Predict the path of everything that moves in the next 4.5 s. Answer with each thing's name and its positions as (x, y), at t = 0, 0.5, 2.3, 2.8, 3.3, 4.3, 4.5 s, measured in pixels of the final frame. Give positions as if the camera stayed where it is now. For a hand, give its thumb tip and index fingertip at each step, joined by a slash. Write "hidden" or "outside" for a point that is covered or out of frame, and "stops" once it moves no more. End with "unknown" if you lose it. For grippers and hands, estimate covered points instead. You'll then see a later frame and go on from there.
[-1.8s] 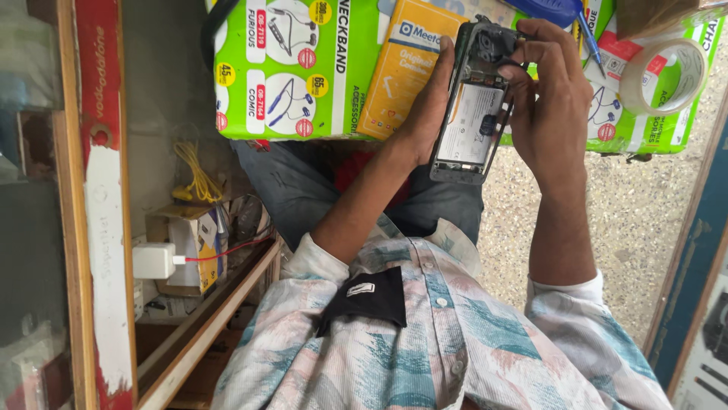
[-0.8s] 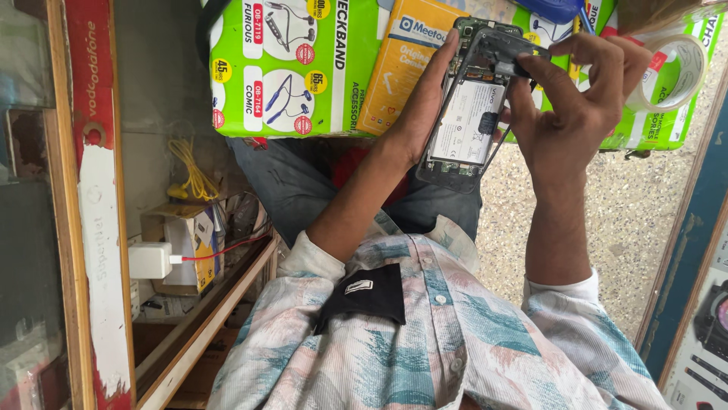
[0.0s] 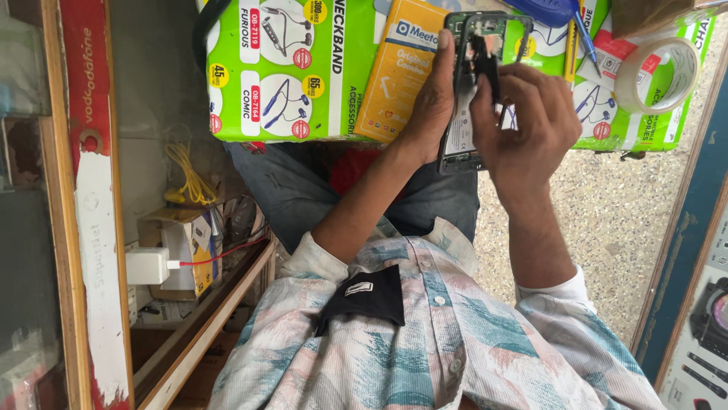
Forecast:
opened smartphone with exposed battery: (465, 97) (375, 114) (395, 100) (383, 96) (379, 104) (443, 156) (448, 150)
black inner phone frame with board shield: (483, 87) (436, 189) hidden hidden hidden hidden hidden
dark outer phone rim: hidden (375, 116) (393, 103) (384, 100) (380, 108) (446, 159) (451, 156)
left hand: (440, 39)/(490, 49) (315, 81)/(404, 80) (353, 76)/(418, 68) (320, 66)/(402, 51) (313, 80)/(395, 58) (418, 118)/(466, 124) (425, 111)/(469, 130)
right hand: (489, 81)/(503, 84) (472, 183)/(477, 184) (548, 25)/(551, 14) (580, 201)/(584, 202) (466, 84)/(470, 69) (469, 154)/(466, 141) (471, 145)/(474, 135)

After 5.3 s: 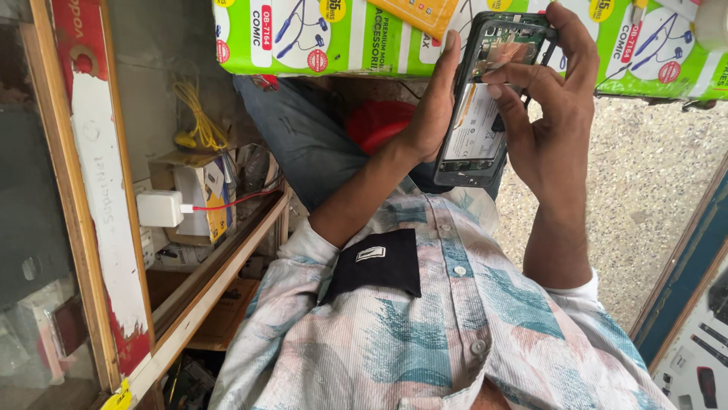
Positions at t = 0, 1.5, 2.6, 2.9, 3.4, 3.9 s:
opened smartphone with exposed battery: (487, 100) (472, 76) (412, 97) (414, 101) (417, 92) (431, 94)
dark outer phone rim: (494, 102) (587, 109) hidden hidden hidden hidden
left hand: (447, 42)/(504, 42) (412, 30)/(499, 32) (356, 68)/(437, 66) (380, 71)/(444, 67) (413, 85)/(445, 58) (427, 86)/(459, 62)
right hand: (493, 89)/(499, 77) (560, 150)/(560, 154) (462, 45)/(457, 72) (453, 73)/(464, 83) (476, 109)/(471, 117) (530, 120)/(516, 119)

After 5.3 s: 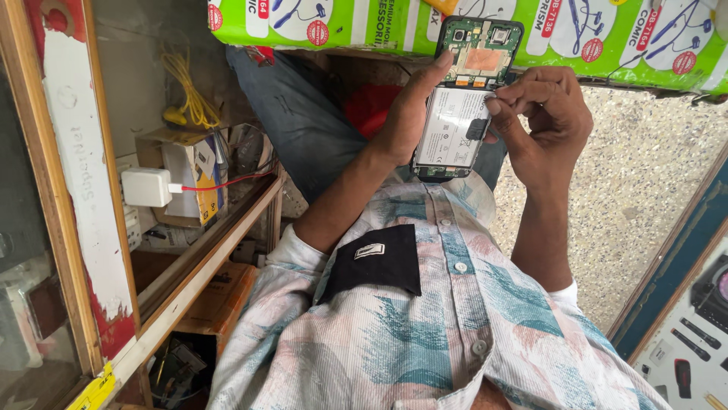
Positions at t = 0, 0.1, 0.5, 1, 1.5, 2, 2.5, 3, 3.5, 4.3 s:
opened smartphone with exposed battery: (464, 98) (465, 98) (467, 100) (454, 81) (449, 65) (443, 101) (442, 110) (474, 84) (462, 84) outside
left hand: (439, 58)/(492, 65) (439, 59)/(492, 66) (442, 62)/(493, 71) (437, 45)/(480, 41) (414, 49)/(474, 25) (402, 100)/(447, 15) (409, 116)/(433, 48) (463, 62)/(454, 20) (466, 60)/outside outside
right hand: (489, 104)/(504, 98) (489, 106)/(505, 99) (491, 107)/(507, 99) (497, 96)/(508, 87) (431, 151)/(491, 71) (454, 181)/(464, 119) (461, 190)/(466, 133) (530, 126)/(471, 103) (499, 150)/(493, 109) unknown

